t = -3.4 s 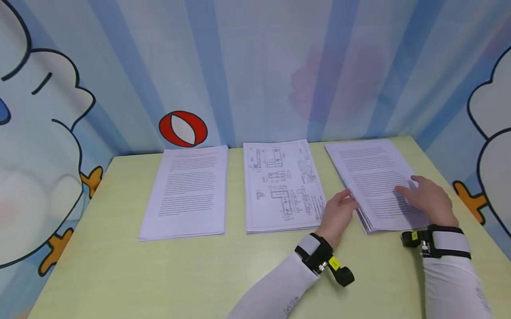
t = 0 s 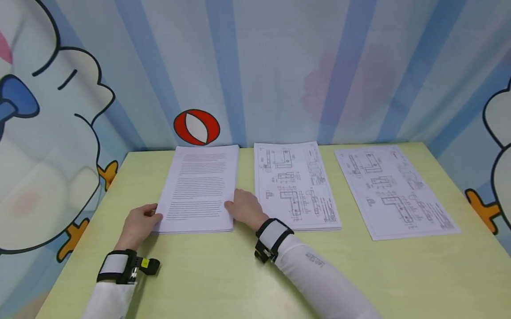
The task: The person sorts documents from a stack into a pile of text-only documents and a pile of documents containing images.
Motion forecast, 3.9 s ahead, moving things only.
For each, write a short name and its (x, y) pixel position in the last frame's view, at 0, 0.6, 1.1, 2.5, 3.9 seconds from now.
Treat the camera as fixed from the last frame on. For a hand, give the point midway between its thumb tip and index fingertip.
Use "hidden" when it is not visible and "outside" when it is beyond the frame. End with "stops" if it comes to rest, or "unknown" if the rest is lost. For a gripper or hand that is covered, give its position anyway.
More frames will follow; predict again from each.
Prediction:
left hand: (165, 205) (220, 180) (286, 182) (355, 200) unknown
right hand: (232, 200) (276, 170) (339, 164) (393, 184) unknown

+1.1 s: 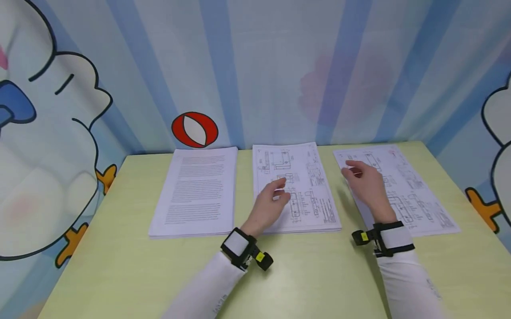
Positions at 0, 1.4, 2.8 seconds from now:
technical drawing sheet: (392, 189) (381, 186) hidden
left hand: (285, 183) (354, 201) unknown
right hand: (338, 164) (393, 184) unknown

